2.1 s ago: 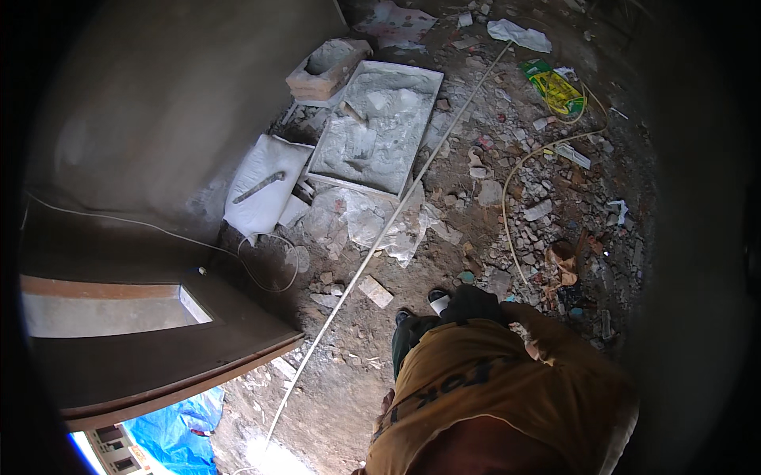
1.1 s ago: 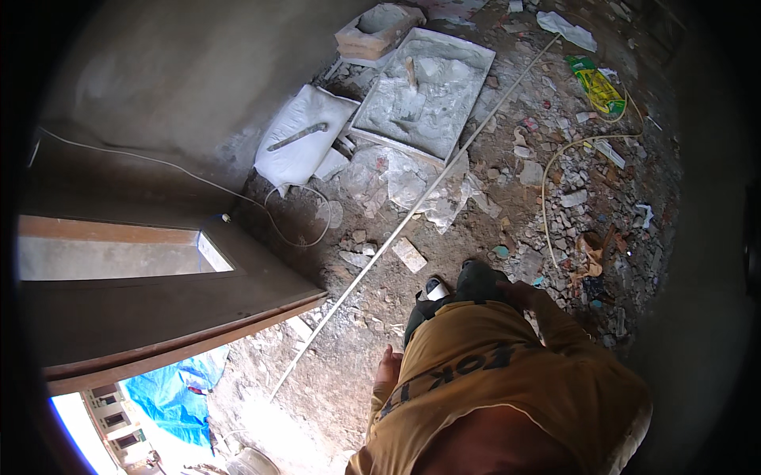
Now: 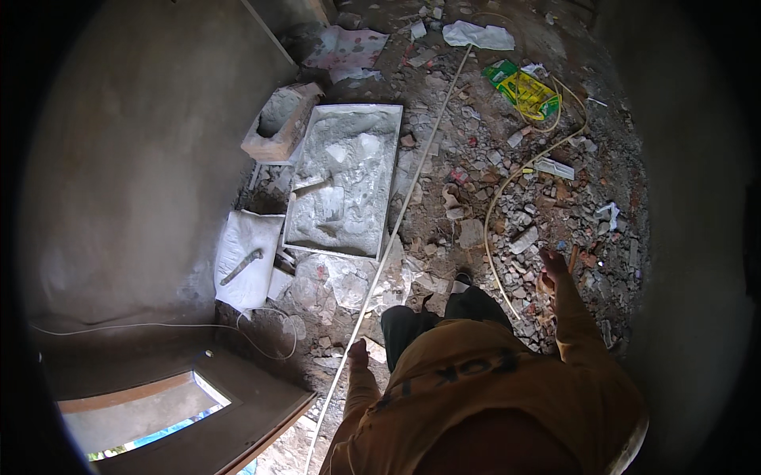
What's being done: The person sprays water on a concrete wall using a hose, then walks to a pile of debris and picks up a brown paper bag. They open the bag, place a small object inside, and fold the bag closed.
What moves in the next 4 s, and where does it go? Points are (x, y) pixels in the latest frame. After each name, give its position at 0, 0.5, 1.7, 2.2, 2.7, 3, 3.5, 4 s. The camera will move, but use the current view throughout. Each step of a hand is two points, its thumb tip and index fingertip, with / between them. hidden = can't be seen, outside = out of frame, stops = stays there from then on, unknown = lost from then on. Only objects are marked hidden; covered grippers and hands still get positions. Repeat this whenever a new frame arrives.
left hand: (367, 348)/(363, 344) (376, 287)/(370, 297) (410, 106)/(410, 113) (390, 113)/(389, 113) (347, 73)/(346, 77) (391, 96)/(388, 101) (362, 76)/(364, 84) (331, 84)/(337, 91)
right hand: (537, 252)/(538, 256) (533, 211)/(534, 220) (504, 71)/(501, 66) (491, 79)/(491, 79) (420, 26)/(425, 32) (448, 41)/(451, 42) (410, 31)/(413, 33) (333, 38)/(338, 39)

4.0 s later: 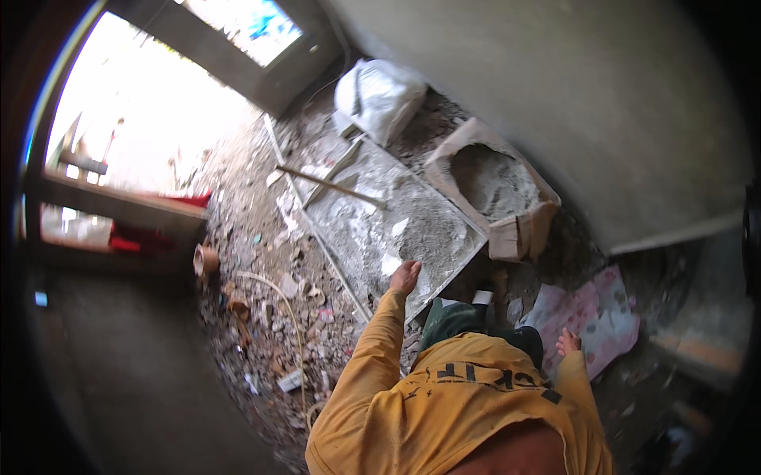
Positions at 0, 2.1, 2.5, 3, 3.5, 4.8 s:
torn brown cement-sack paper pieces: (523, 232) (496, 221) (498, 230) (456, 227) (487, 179) (503, 200)
left hand: (419, 265)/(415, 266) (472, 239)/(473, 247) (475, 228)/(474, 241) (445, 214)/(442, 217) (488, 164)/(488, 166) (422, 285)/(418, 291)
right hand: (566, 328)/(563, 333) (508, 215)/(503, 227) (498, 221)/(493, 233) (461, 218)/(453, 227) (498, 183)/(497, 194) (505, 215)/(508, 217)

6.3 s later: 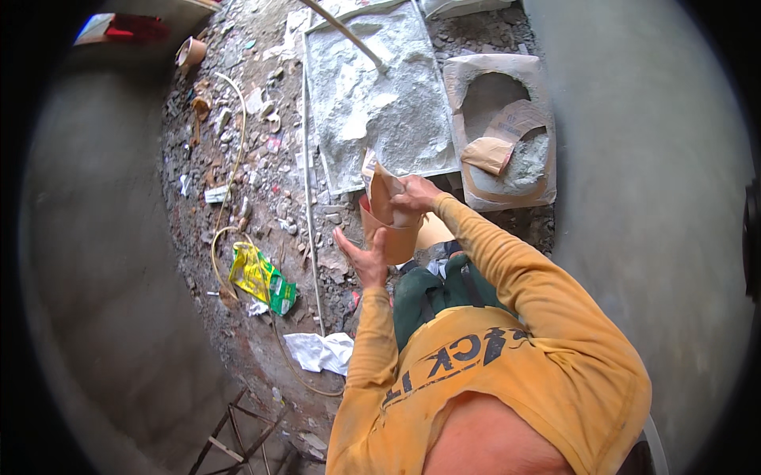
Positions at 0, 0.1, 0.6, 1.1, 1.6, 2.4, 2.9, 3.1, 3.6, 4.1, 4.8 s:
torn brown cement-sack paper pieces: (390, 214) (394, 213) (381, 176) (290, 221) (268, 222) (271, 205) (257, 259) (248, 258) (234, 269) (227, 308) (218, 271)
left hand: (392, 231)/(346, 221) (394, 224)/(353, 212) (346, 180)/(347, 167) (264, 238)/(262, 236) (252, 291)/(254, 284) (250, 293)/(251, 293) (242, 274)/(248, 274) (222, 260)/(234, 257) (209, 265)/(221, 255) (202, 279)/(205, 276) (190, 260)/(190, 251)
right hand: (396, 205)/(399, 196) (404, 211)/(403, 200) (362, 152)/(359, 144) (307, 208)/(309, 202) (260, 196)/(266, 193) (221, 190)/(228, 183) (213, 226)/(217, 223) (211, 221)/(216, 217) (216, 242)/(216, 238) (216, 283)/(191, 264) (203, 256)/(199, 247)

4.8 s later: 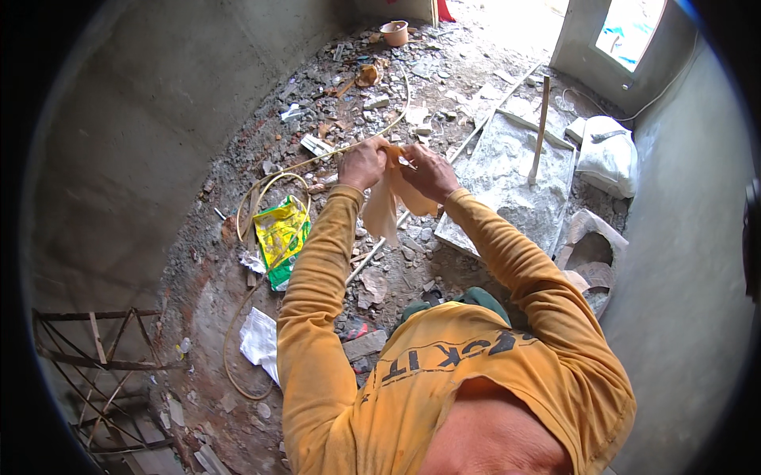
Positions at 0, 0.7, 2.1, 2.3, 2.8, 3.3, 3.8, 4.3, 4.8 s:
torn brown cement-sack paper pieces: (392, 190) (413, 210) (455, 236) (459, 239) (454, 265) (382, 283) (329, 276) (340, 280) (340, 279)
left hand: (382, 153)/(383, 147) (397, 146)/(396, 142) (410, 199)/(418, 188) (423, 205)/(427, 196) (443, 247)/(441, 224) (370, 279)/(364, 260) (312, 280)/(307, 272) (315, 292)/(314, 278) (325, 288)/(316, 284)
right hand: (404, 164)/(404, 155) (414, 171)/(404, 169) (510, 232)/(488, 220) (530, 227)/(506, 182) (463, 225)/(461, 218) (396, 248)/(387, 243) (340, 260)/(328, 250) (319, 247)/(317, 257) (350, 247)/(322, 251)

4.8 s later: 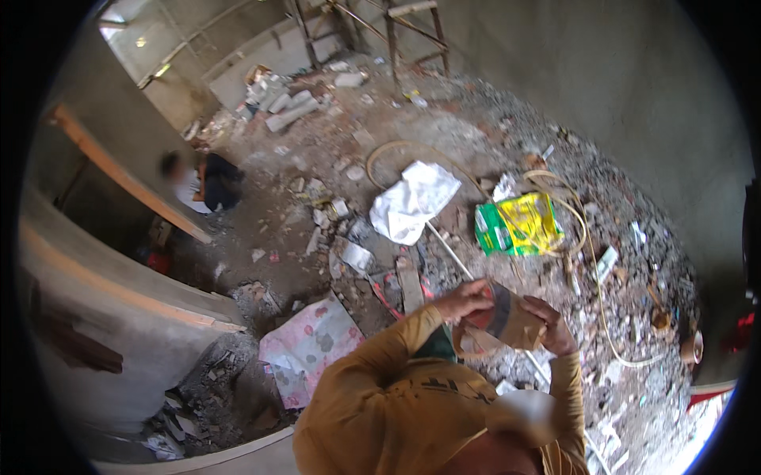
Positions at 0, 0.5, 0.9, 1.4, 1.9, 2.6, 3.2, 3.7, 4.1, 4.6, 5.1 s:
torn brown cement-sack paper pieces: (499, 318) (480, 244) (433, 177) (402, 104) (362, 90) (325, 63) (308, 56) (291, 71) (289, 66) stops
left hand: (494, 303)/(498, 292) (478, 232)/(483, 223) (422, 168)/(423, 167) (398, 100)/(396, 102) (352, 90)/(347, 89) (317, 63)/(317, 67) (298, 57)/(303, 59) (275, 73)/(279, 75) stops
right hand: (526, 334)/(528, 305) (488, 252)/(489, 251) (438, 174)/(437, 176) (411, 106)/(405, 108) (370, 86)/(367, 88) (331, 58)/(330, 60) (311, 52)/(312, 55) (314, 52)/(316, 54) (285, 49)/(286, 50) (258, 72)/(255, 72) (259, 68)/(259, 69)

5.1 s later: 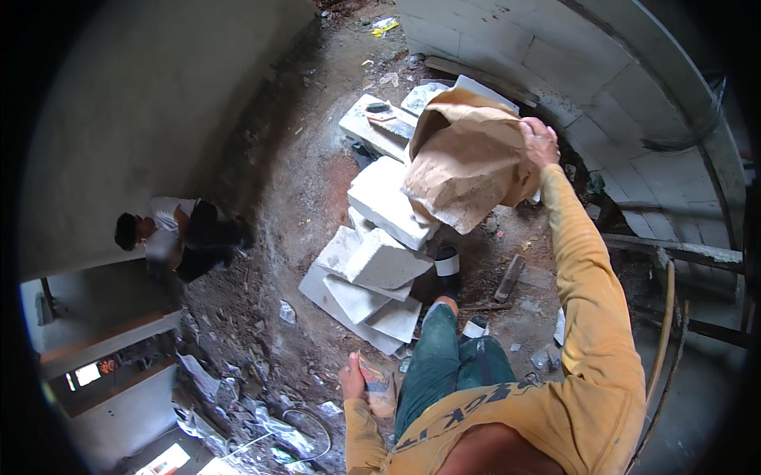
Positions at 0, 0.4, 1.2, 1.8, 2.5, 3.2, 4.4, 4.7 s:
torn brown cement-sack paper pieces: (377, 387) (393, 415) outside (372, 461) outside outside outside outside
large crumpled brown paper bag: (467, 158) (578, 194) (386, 327) (238, 396) outside outside stops
left hand: (354, 356)/(364, 365) (372, 394)/(377, 398) outside (364, 468)/(370, 463) outside outside outside outside
right hand: (523, 125)/(523, 125) (648, 203)/(646, 192) (403, 313)/(409, 299) (214, 389)/(214, 381) (218, 474)/(220, 474) outside outside outside

